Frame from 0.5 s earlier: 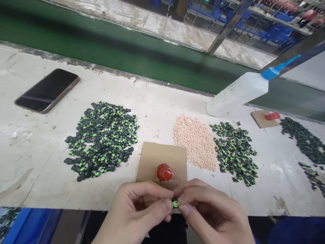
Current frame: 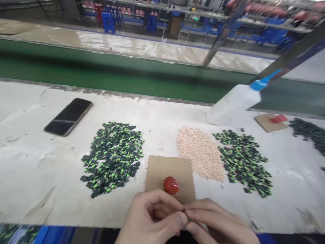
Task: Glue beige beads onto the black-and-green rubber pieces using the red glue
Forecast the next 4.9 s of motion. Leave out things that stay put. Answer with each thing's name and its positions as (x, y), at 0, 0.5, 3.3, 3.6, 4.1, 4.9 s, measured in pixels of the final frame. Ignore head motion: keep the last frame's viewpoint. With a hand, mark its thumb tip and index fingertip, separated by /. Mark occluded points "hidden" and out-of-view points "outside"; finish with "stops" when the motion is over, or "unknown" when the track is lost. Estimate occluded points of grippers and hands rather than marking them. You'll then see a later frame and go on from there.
black-and-green rubber piece: (220, 195) (245, 183) hidden hidden hidden hidden
black-and-green rubber piece: hidden hidden hidden hidden (155, 188) (181, 210)
beige bead: hidden hidden (188, 200) (179, 192) (177, 192) (188, 211)
left hand: (183, 208)/(176, 207) (124, 168)/(137, 166) (164, 199)/(174, 205) (149, 190)/(160, 189) (150, 190)/(160, 187) (176, 205)/(180, 213)

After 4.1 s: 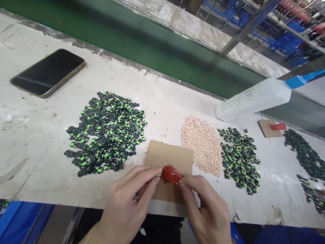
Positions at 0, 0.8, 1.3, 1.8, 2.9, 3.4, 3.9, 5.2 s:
black-and-green rubber piece: (159, 176) (193, 207) (193, 213) (234, 175) hidden hidden hidden hidden
beige bead: (180, 182) (203, 210) (195, 212) hidden hidden hidden hidden hidden
black-and-green rubber piece: hidden hidden hidden hidden (143, 148) (149, 159) hidden hidden
left hand: (153, 177)/(167, 176) (189, 201)/(189, 208) (211, 213)/(191, 213) (138, 140)/(141, 131) (144, 150)/(139, 146) (151, 163)/(147, 159) unknown
right hand: (185, 186)/(177, 186) (205, 208)/(202, 212) (194, 209)/(194, 222) (244, 172)/(238, 171) (208, 148)/(196, 146) (209, 150)/(198, 148) (257, 202)/(239, 185) unknown

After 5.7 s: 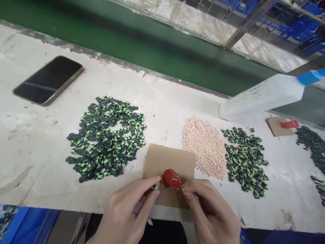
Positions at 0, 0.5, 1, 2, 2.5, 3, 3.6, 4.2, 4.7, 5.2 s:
black-and-green rubber piece: (155, 187) (153, 184) (185, 207) (202, 236) hidden hidden hidden hidden hidden hidden
beige bead: (183, 190) (181, 187) (206, 211) (202, 231) hidden hidden hidden hidden hidden hidden
left hand: (151, 190)/(161, 183) (151, 184)/(159, 183) (185, 208)/(186, 204) (220, 243)/(197, 232) unknown
right hand: (187, 191)/(183, 195) (184, 188)/(180, 191) (204, 210)/(204, 215) (195, 229)/(201, 236) unknown

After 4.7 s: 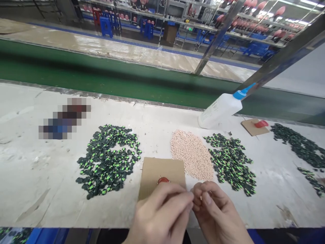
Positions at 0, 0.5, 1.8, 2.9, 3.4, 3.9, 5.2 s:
beige bead: (201, 197) hidden (173, 193) (180, 212) hidden hidden hidden
left hand: (179, 197)/(195, 199) (175, 199)/(189, 205) (147, 192)/(155, 191) (173, 212)/(176, 207) (178, 208)/(176, 214) (129, 142)/(131, 133) (136, 158)/(125, 158)
right hand: (204, 192)/(202, 191) (191, 204)/(196, 199) (177, 195)/(170, 195) (182, 209)/(182, 215) unknown

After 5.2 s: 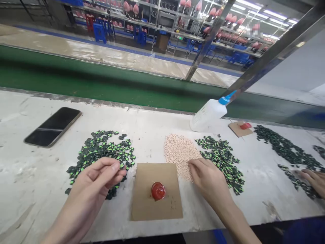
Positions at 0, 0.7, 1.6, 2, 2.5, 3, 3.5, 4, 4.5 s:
black-and-green rubber piece: hidden hidden hidden (151, 211) (154, 208) (157, 205) (166, 213) (167, 217) (189, 190)
beige bead: hidden (205, 173) (166, 222) (169, 207) (166, 197) (176, 203) (172, 213) (170, 217) hidden
left hand: (129, 165)/(118, 165) (167, 194)/(176, 197) unknown
right hand: (192, 164)/(186, 167) (202, 170)/(198, 173) (166, 222)/(163, 225) (172, 207)/(167, 212) (170, 196)/(164, 200) (175, 203)/(174, 207) (171, 212)/(170, 215) (172, 218)/(170, 227) (193, 185)/(193, 182)

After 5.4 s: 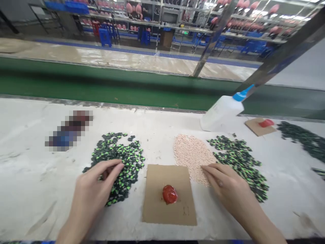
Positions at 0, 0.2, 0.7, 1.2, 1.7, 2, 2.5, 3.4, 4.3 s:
black-and-green rubber piece: hidden hidden hidden hidden hidden hidden hidden (156, 200) (179, 217)
beige bead: hidden hidden hidden hidden (198, 209) (191, 213) (189, 218) (181, 201) (188, 221)
left hand: (122, 165)/(122, 166) (119, 160)/(121, 163) (119, 161)/(119, 161) (170, 198)/(179, 201) (184, 207)/(197, 216) (181, 210)/(190, 222) (175, 218)/(180, 222) (156, 204)/(165, 198) (183, 211)/(181, 217)
right hand: (208, 171)/(201, 172) (208, 172)/(202, 171) (206, 167)/(199, 169) (216, 187)/(212, 187) (200, 207)/(201, 199) (190, 213)/(191, 217) (188, 213)/(188, 221) (187, 202)/(182, 206) (185, 218)/(185, 224)

